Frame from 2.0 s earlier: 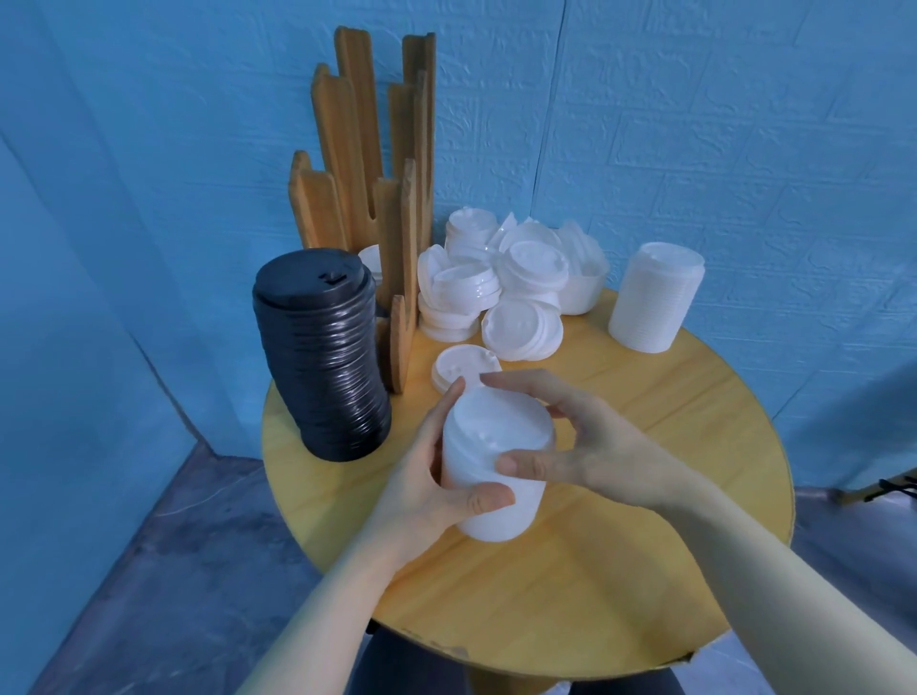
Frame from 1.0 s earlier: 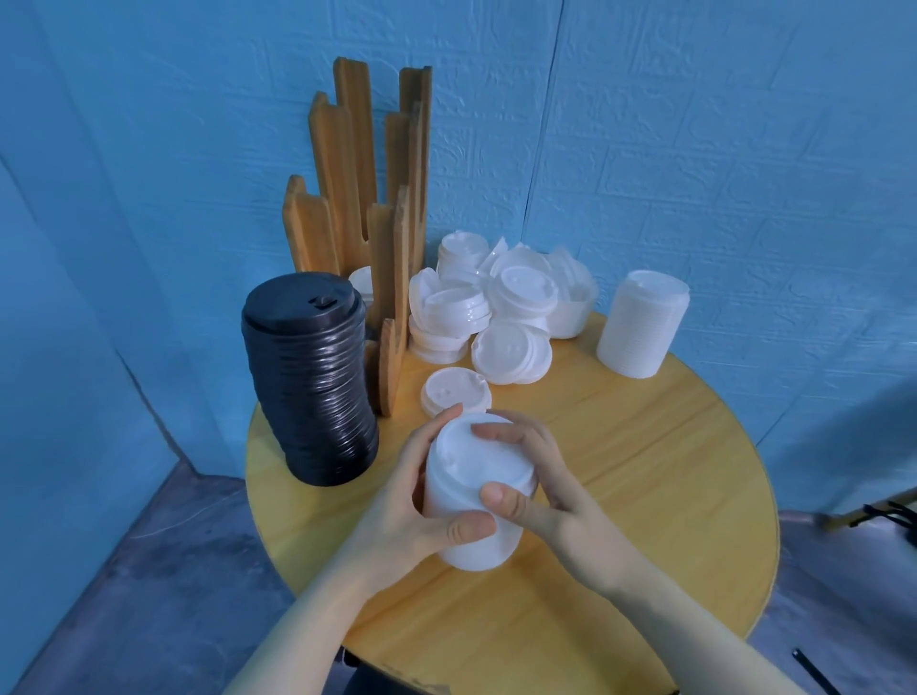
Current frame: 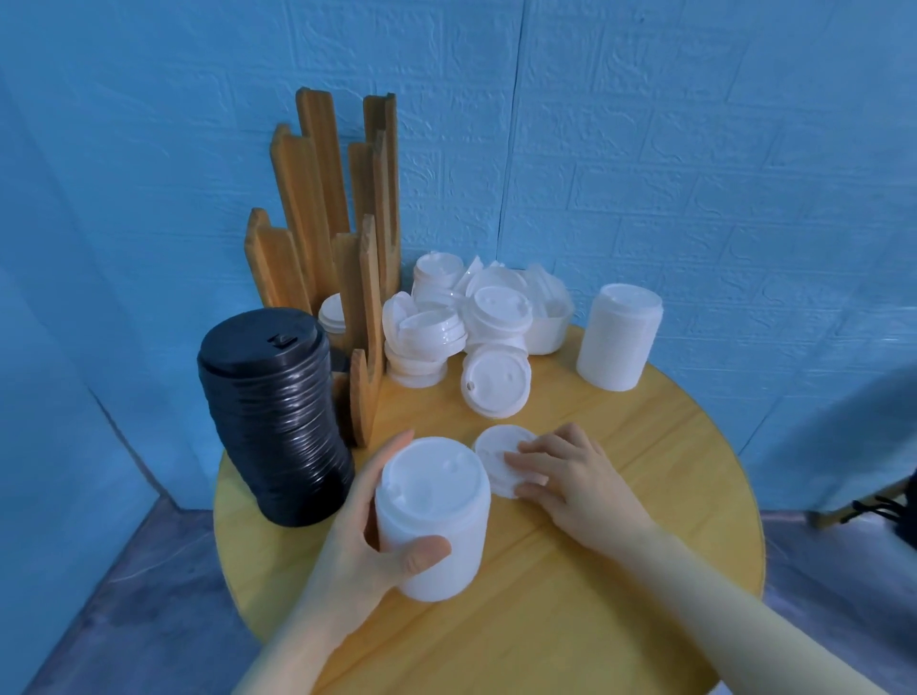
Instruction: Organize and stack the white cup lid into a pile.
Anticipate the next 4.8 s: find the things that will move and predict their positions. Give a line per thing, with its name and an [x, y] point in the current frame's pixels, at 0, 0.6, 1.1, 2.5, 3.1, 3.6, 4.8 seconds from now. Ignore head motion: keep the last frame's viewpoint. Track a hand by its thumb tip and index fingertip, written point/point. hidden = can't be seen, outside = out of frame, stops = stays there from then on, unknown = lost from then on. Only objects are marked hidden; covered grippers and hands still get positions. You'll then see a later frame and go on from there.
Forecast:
tall stack of white lids: [433, 519] [443, 519] [466, 511] [462, 524] [462, 523] [440, 486] [440, 501]
white cup lid: [509, 460] [549, 495] [574, 510] [464, 473] [462, 471] hidden hidden
few nested white lids: [496, 381] [496, 381] [496, 381] [496, 381] [496, 381] [494, 380] [441, 442]
left hand: [455, 558]/[414, 436] [462, 557]/[430, 430] [488, 543]/[456, 422] [491, 559]/[431, 412] [489, 543]/[434, 409] [463, 500]/[421, 417] [475, 519]/[416, 404]
right hand: [516, 481]/[505, 459] [600, 511]/[556, 495] [545, 521]/[550, 493] [429, 513]/[448, 426] [463, 501]/[451, 454] [477, 403]/[515, 353] [439, 479]/[420, 423]

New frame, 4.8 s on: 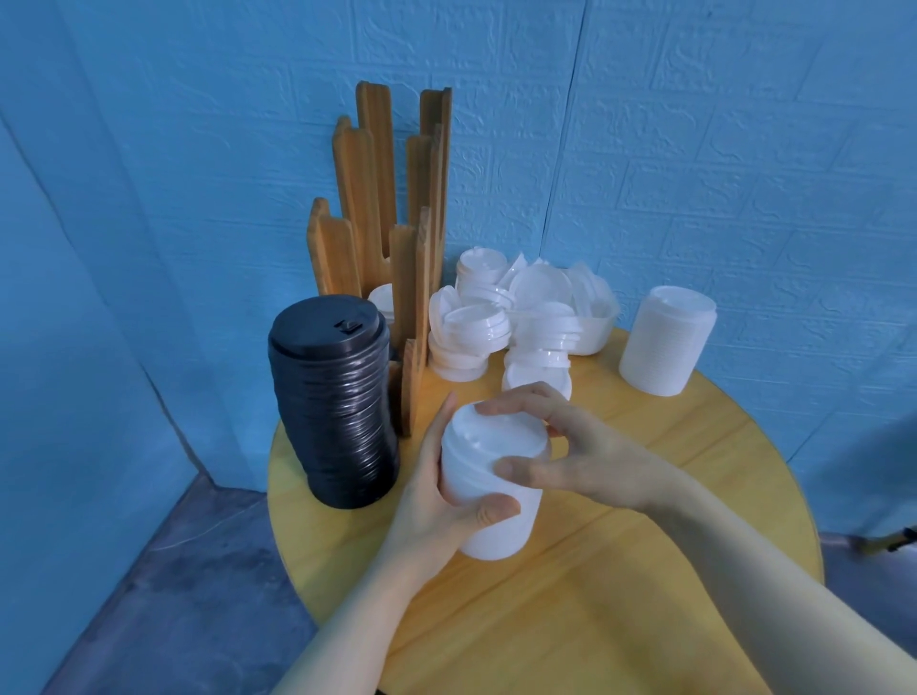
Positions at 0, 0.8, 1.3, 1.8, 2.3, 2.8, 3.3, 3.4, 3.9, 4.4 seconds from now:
few nested white lids: [537, 378] [537, 378] [535, 383] [531, 382] [560, 398] [550, 388] [513, 420] [507, 425] [499, 437] [496, 439]
left hand: [532, 513]/[466, 396] [526, 498]/[473, 397] [520, 494]/[475, 401] [523, 490]/[477, 401] [521, 494]/[475, 401] [523, 497]/[472, 398] [526, 496]/[462, 389] [528, 495]/[463, 390] [525, 489]/[473, 404] [520, 501]/[475, 401]
right hand: [493, 471]/[474, 415] [506, 475]/[487, 441] [513, 392]/[567, 345] [501, 389]/[574, 336] [540, 411]/[590, 371] [540, 422]/[566, 358] [481, 445]/[527, 382] [473, 446]/[519, 376] [494, 450]/[485, 392] [470, 474]/[478, 409]

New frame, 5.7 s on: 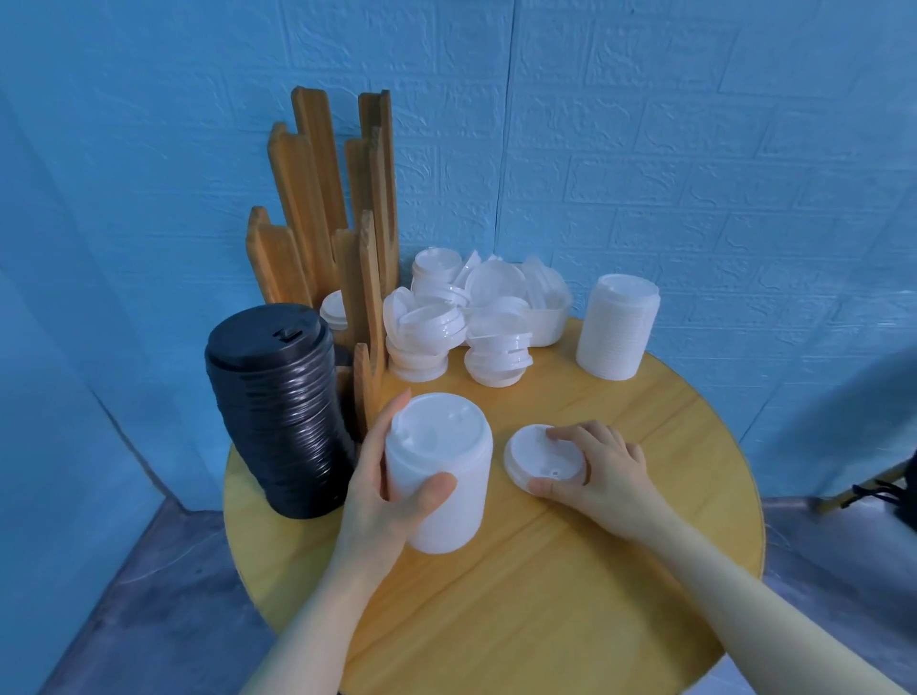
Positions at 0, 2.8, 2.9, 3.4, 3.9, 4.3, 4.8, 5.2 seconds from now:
tall stack of white lids: [440, 473] [447, 431] [447, 431] [446, 431] [452, 442] [458, 465] stops
small bunch of white lids: [499, 324] [499, 324] [499, 324] [503, 347] [519, 383] [465, 402] [457, 399] [455, 407]
left hand: [457, 484]/[411, 392] [470, 425]/[423, 359] [468, 423]/[422, 358] [468, 422]/[424, 359] [474, 429]/[433, 364] [480, 437]/[434, 367] [476, 435]/[427, 366] [483, 441]/[425, 362]
right hand: [526, 478]/[542, 431] [473, 365]/[468, 353] [491, 344]/[504, 323] [487, 356]/[533, 322] [513, 433]/[521, 336] [452, 419]/[467, 350] [445, 431]/[433, 369] [425, 431]/[433, 376]

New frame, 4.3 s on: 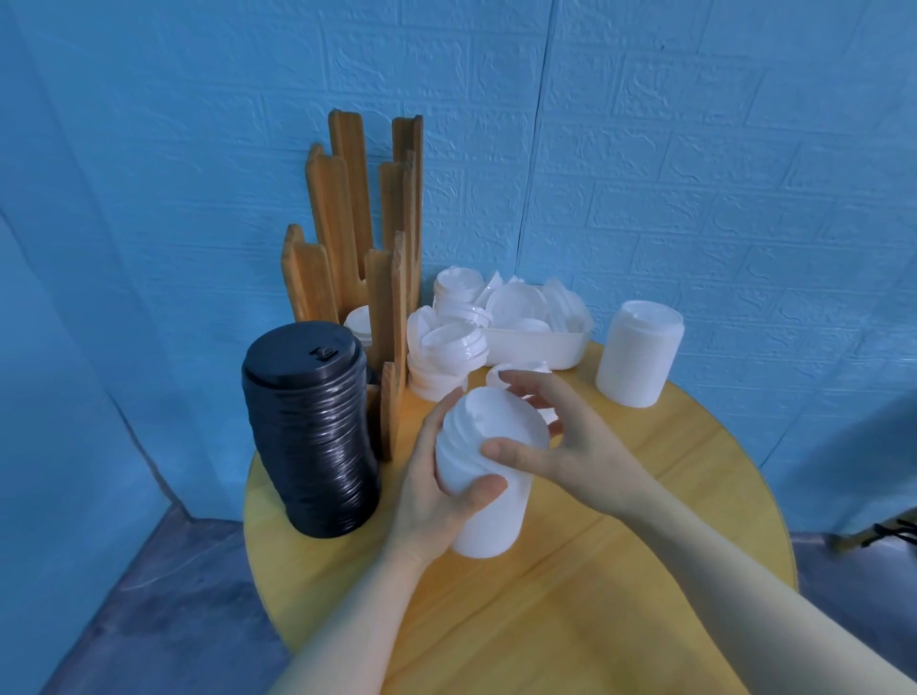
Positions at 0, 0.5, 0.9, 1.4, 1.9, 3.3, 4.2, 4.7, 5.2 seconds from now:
small bunch of white lids: [519, 380] [519, 380] [519, 380] [519, 380] [525, 387] [480, 425] stops
left hand: [513, 465]/[462, 389] [508, 462]/[454, 387] [515, 469]/[452, 384] [494, 452]/[453, 382] [492, 449]/[462, 397] [494, 456]/[450, 391] [503, 457]/[453, 387] [504, 465]/[448, 384] [512, 472]/[460, 390]
right hand: [485, 445]/[496, 374] [476, 456]/[463, 392] [455, 455]/[461, 399] [471, 444]/[466, 402] [508, 415]/[559, 374] [506, 428]/[490, 418] [450, 450]/[486, 440] [450, 443]/[483, 393] [457, 446]/[479, 399]

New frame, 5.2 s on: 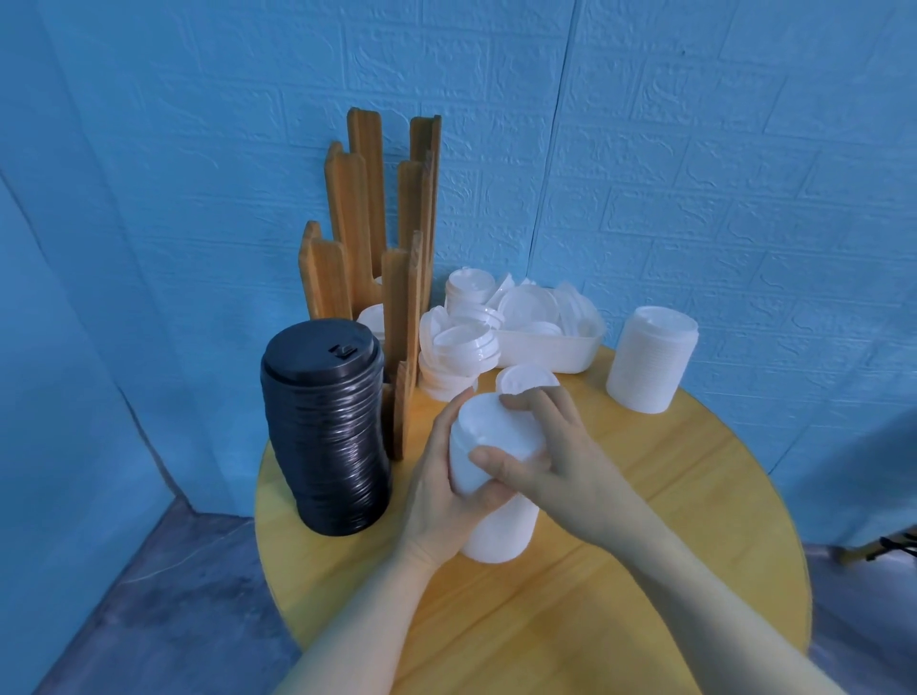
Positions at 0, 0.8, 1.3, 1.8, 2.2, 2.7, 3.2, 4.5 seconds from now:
tall stack of white lids: [497, 490] [683, 419] [676, 404] stops
short stack of white lids: [526, 381] [526, 381] [526, 381] [530, 388] [522, 390] [502, 390] [503, 420] [486, 404]
left hand: [527, 475]/[475, 392] [580, 539]/[589, 493] [552, 492]/[551, 442] [515, 425]/[507, 380] [493, 372]/[496, 369] [510, 401]/[500, 375] [499, 394]/[501, 392] [502, 384]/[494, 362]
right hand: [474, 448]/[494, 401] [639, 436]/[728, 385] [634, 442]/[707, 391] [509, 403]/[565, 354] [517, 424]/[546, 345] [524, 404]/[524, 385] [537, 400]/[535, 370] [522, 421]/[519, 409]

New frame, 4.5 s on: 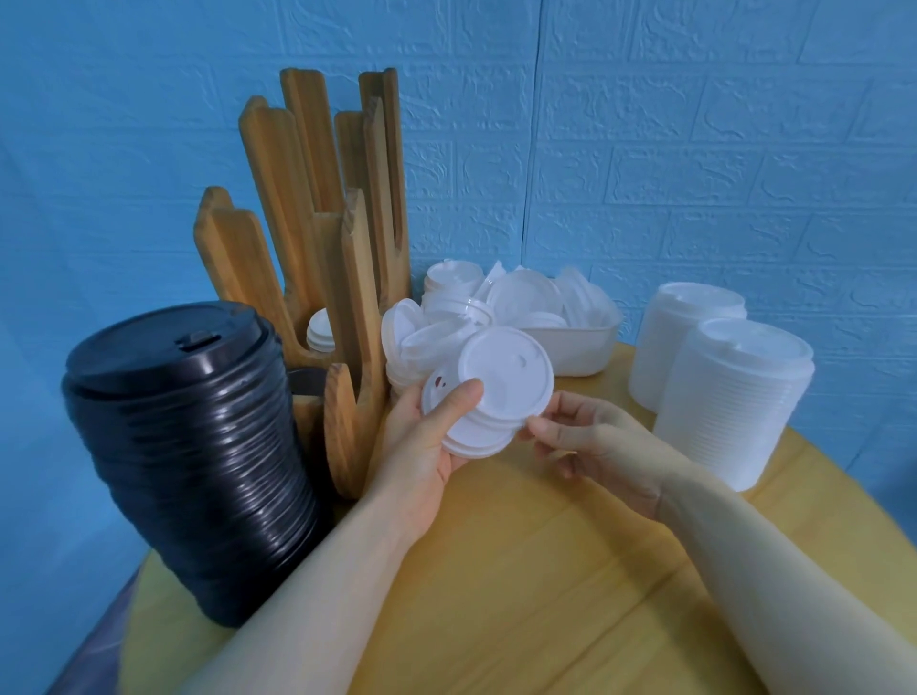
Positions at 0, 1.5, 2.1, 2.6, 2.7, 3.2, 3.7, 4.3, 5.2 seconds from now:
short stack of white lids: [464, 418] [491, 411] [481, 430] [442, 483] [440, 482] [436, 482] [440, 482] [450, 482] [478, 472]
white cup lid: [506, 374] [512, 412] hidden hidden hidden hidden hidden hidden hidden
loose pile of white lids: [424, 345] [424, 345] [424, 345] [424, 345] [424, 345] [427, 358] [426, 352] [557, 421] [575, 472]
left hand: [484, 389]/[477, 363] [503, 397]/[509, 375] [469, 404]/[468, 363] [432, 458]/[436, 417] [427, 458]/[431, 419] [431, 458]/[439, 421] [431, 460]/[436, 421] [437, 458]/[442, 423] [451, 422]/[481, 394]
right hand: [516, 439]/[515, 423] [479, 459]/[506, 355] [518, 403]/[522, 355] [443, 416]/[486, 322] [424, 412]/[481, 313] [417, 397]/[462, 328] [416, 397]/[460, 316] [532, 486]/[587, 381] [546, 520]/[577, 398]

